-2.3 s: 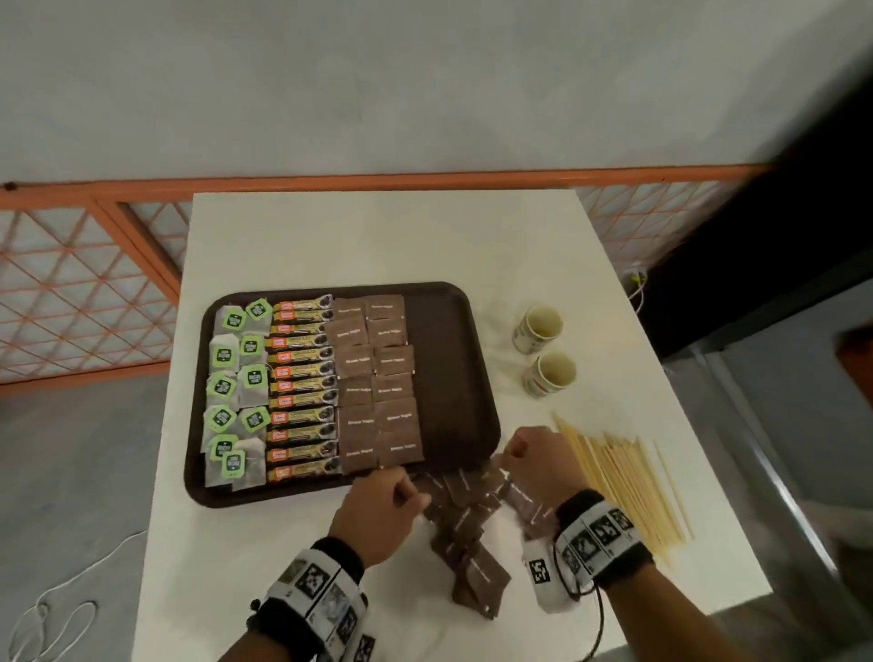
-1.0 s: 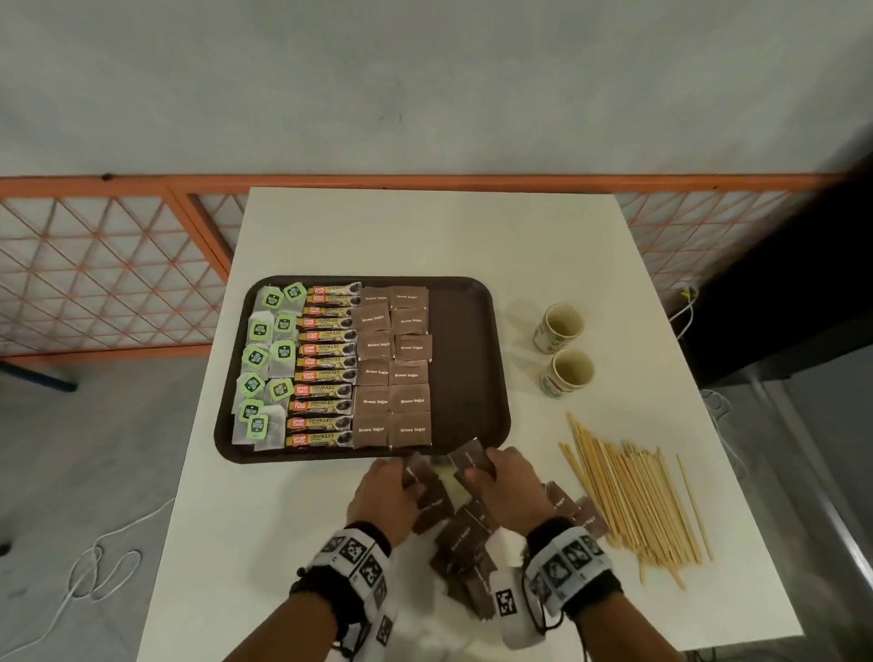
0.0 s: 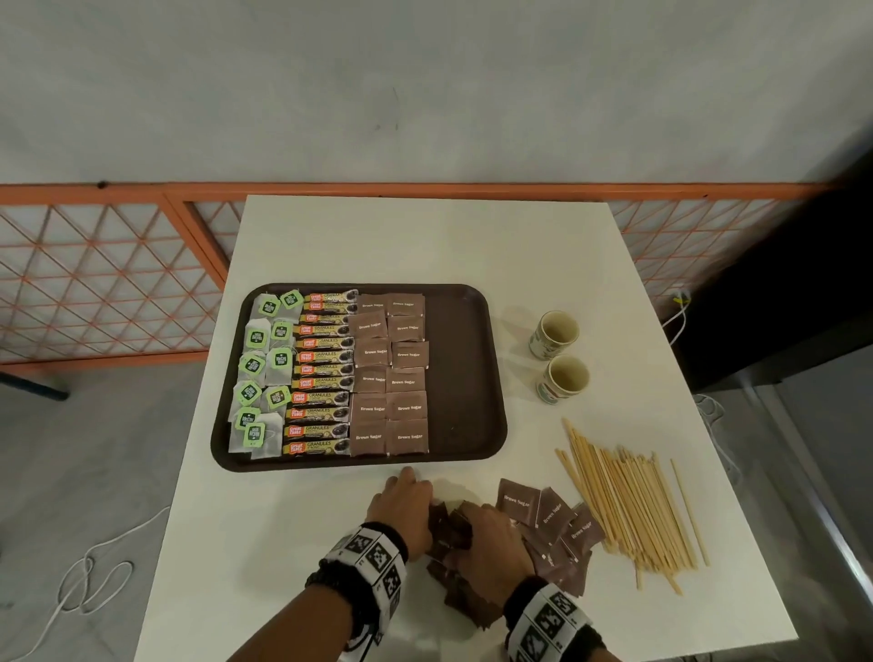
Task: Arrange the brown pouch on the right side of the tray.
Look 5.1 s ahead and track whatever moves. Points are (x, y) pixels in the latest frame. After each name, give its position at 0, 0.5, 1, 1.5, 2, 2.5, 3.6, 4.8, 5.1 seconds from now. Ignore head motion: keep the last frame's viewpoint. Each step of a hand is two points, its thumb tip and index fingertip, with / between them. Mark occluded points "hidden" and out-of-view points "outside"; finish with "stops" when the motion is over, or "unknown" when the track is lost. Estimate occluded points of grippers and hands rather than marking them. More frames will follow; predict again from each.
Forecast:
bunch of brown sugar packets: (450, 527) (434, 475) (370, 466) (338, 461) (297, 462) (291, 445) (311, 457) (345, 436) (361, 439)
brown sugar packet: hidden hidden (383, 427) (364, 447) (401, 347) stops
left hand: (428, 522)/(429, 500) (398, 505)/(428, 445) (357, 428)/(398, 433) (356, 469)/(362, 451) (310, 471)/(326, 442) (298, 466)/(319, 423) (327, 455)/(335, 441) (335, 417)/(360, 413) (342, 415)/(369, 418)
right hand: (445, 544)/(451, 520) (437, 467)/(419, 461) (386, 424)/(383, 419) (376, 450)/(377, 457) (412, 344)/(418, 348) (414, 345)/(429, 346) (380, 382)/(377, 387) (341, 463)/(357, 429) (356, 465)/(371, 441)

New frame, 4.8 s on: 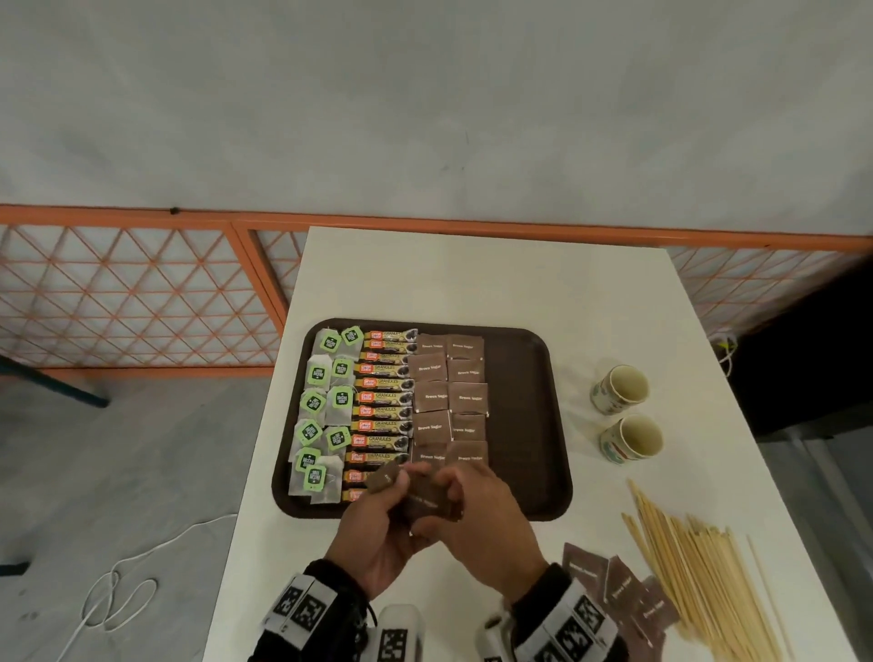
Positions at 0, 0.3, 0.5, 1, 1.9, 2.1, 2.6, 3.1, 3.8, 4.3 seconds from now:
bunch of brown sugar packets: (423, 498) (438, 502) (438, 502) (400, 507) (398, 480) (401, 499) (347, 496) (383, 502) hidden hidden
brown sugar packet: hidden hidden hidden hidden (421, 482) (420, 503) (430, 459) stops
left hand: (407, 472)/(431, 470) (415, 471)/(441, 475) (426, 473)/(446, 485) (398, 508)/(409, 496) (398, 492)/(413, 469) (395, 506)/(410, 491) (362, 486)/(374, 489) (394, 527)/(400, 510) (427, 521)/(415, 543) (480, 568)/(465, 580)
right hand: (416, 525)/(432, 489) (429, 527)/(442, 501) (441, 515)/(448, 504) (477, 417)/(477, 417) (424, 485)/(435, 487) (432, 511)/(433, 508) (440, 461)/(442, 466) (409, 465)/(421, 471) (475, 461)/(479, 471) (527, 520)/(546, 526)

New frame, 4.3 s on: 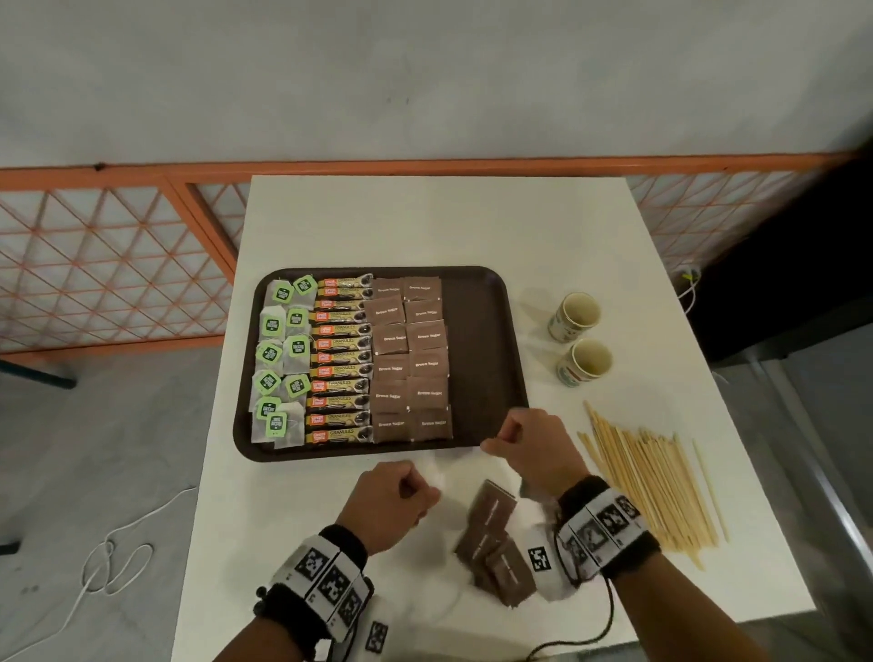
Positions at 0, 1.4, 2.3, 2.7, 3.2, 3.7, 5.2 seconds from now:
bunch of brown sugar packets: (494, 549) (483, 512) (407, 489) (390, 481) (374, 476) (346, 483) (375, 470)
brown sugar packet: hidden hidden hidden hidden (372, 473) (389, 425) (390, 424)
left hand: (439, 488)/(424, 499) (503, 545)/(491, 505) (384, 451)/(411, 460) (369, 443)/(394, 449) (352, 451)/(364, 447) (331, 480)/(349, 445) (362, 440)/(379, 428)
right hand: (483, 443)/(502, 446) (488, 517)/(499, 509) (402, 479)/(422, 474) (379, 465)/(389, 461) (379, 463)/(383, 463) (397, 419)/(413, 419) (438, 416)/(456, 418)

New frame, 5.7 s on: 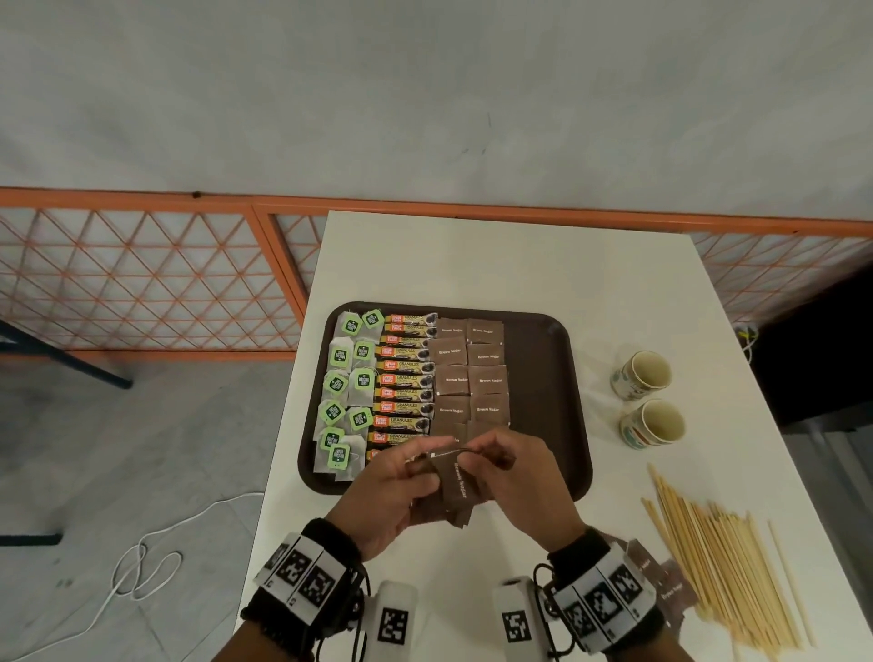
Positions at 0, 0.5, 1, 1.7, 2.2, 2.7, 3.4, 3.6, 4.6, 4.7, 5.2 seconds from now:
bunch of brown sugar packets: (449, 486) (441, 455) hidden hidden (407, 342) (418, 342) (433, 341) (448, 345) hidden hidden hidden
bunch of brown sugar packets: (664, 584) (664, 584) (664, 584) (664, 584) (664, 584) (664, 584) (664, 584) (664, 584) (664, 584) (664, 584) (642, 597)
brown sugar packet: hidden hidden (480, 314) (489, 316) (451, 330) (454, 330) (454, 330) (454, 330) (454, 330) (454, 330) hidden
left hand: (438, 485)/(456, 447) (439, 440)/(445, 435) (426, 342)/(424, 340) (456, 343)/(454, 341) (388, 336)/(403, 320) (417, 358)/(430, 348) (421, 337)/(436, 316) (441, 335)/(441, 320) (481, 390)/(469, 401) (517, 411)/(498, 432) (609, 555)/(620, 524)
right hand: (461, 458)/(464, 457) (451, 434)/(452, 437) (485, 311)/(487, 308) (495, 312)/(497, 308) (457, 327)/(471, 319) (466, 329)/(477, 332) (448, 328)/(453, 337) (460, 349)/(462, 350) (548, 360)/(554, 364) (599, 410)/(606, 416) (635, 578)/(647, 545)

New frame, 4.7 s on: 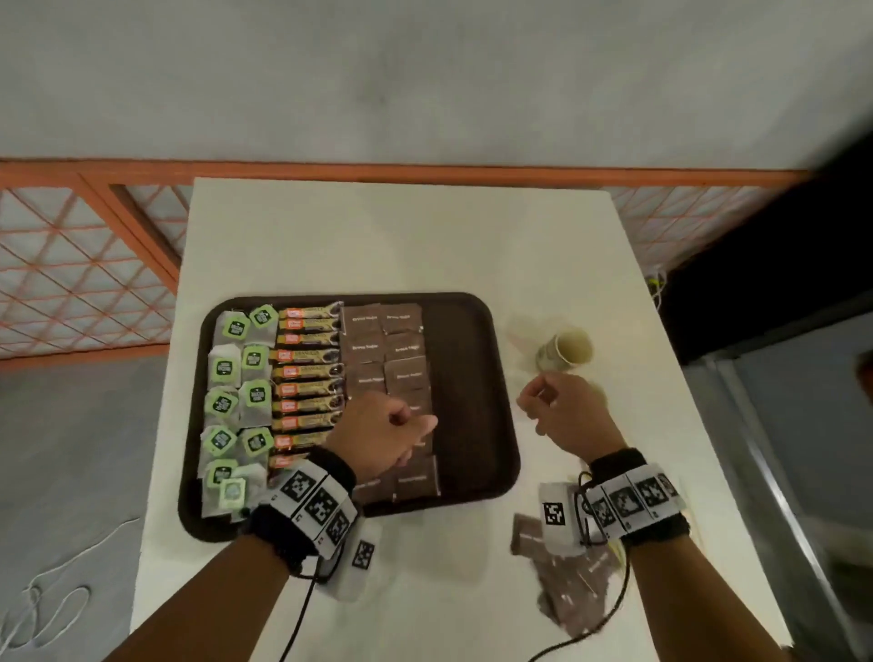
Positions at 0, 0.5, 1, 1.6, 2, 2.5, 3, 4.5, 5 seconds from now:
bunch of brown sugar packets: (569, 576) (573, 584) (585, 634) (572, 640) (554, 606) (417, 537) (333, 505) (308, 483) (246, 510)
brown sugar packet: hidden hidden hidden hidden hidden (448, 508) (401, 455) hidden hidden
brown sugar packet: hidden hidden hidden hidden hidden hidden hidden (381, 427) (377, 401)
left hand: (434, 416)/(414, 443) (539, 540)/(548, 507) (530, 583)/(519, 565) (534, 648)/(543, 599) (543, 593)/(537, 569) (421, 508)/(422, 487) (360, 490)/(368, 448) (321, 452)/(330, 426) (271, 486)/(281, 468)
right hand: (522, 398)/(529, 404) (563, 559)/(574, 521) (604, 579)/(604, 596) (547, 654)/(556, 629) (545, 586)/(527, 593) (467, 509)/(463, 513) (425, 453)/(430, 456) (402, 421)/(395, 429) (389, 406)/(392, 411)

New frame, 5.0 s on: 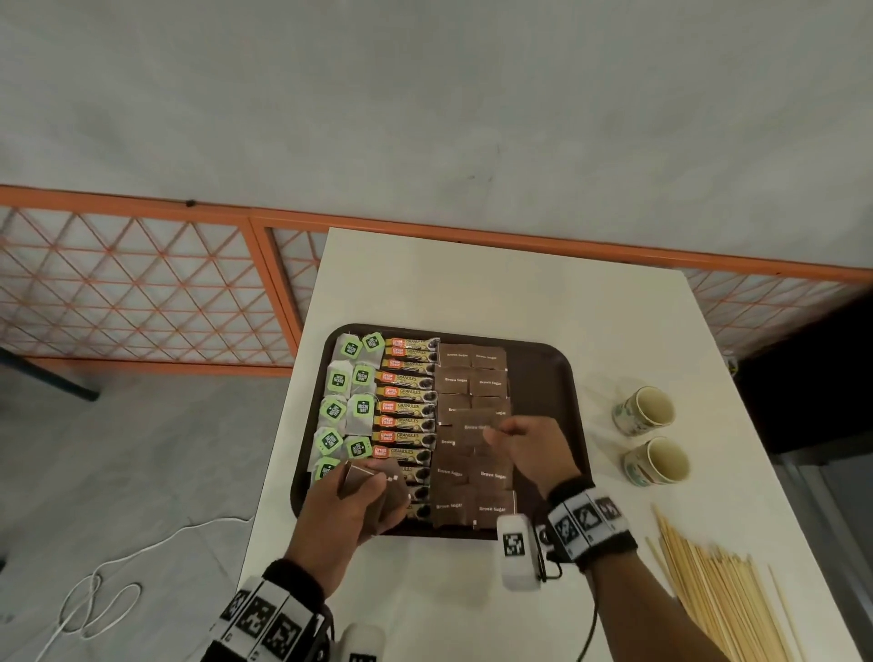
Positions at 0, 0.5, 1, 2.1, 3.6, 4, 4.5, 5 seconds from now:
bunch of brown sugar packets: (375, 491) (360, 486) (426, 471) (408, 477) (376, 468) (400, 454) (489, 514) (483, 505)
brown sugar packet: (472, 427) (455, 409) stops
brown sugar packet: hidden hidden (463, 457) (494, 411) stops
brown sugar packet: hidden hidden hidden hidden hidden hidden (495, 515) (497, 491)
left hand: (384, 482)/(393, 467) (363, 471)/(368, 450) (428, 451)/(441, 451) (404, 463)/(420, 449) (367, 450)/(387, 446) (379, 438)/(399, 435) (478, 500)/(481, 505) (478, 498)/(475, 497)
right hand: (483, 433)/(485, 438) (465, 412)/(480, 422) (474, 447)/(470, 449) (497, 412)/(510, 417) (470, 446)/(473, 455) (466, 432)/(482, 445) (495, 497)/(491, 494) (495, 493)/(493, 496)

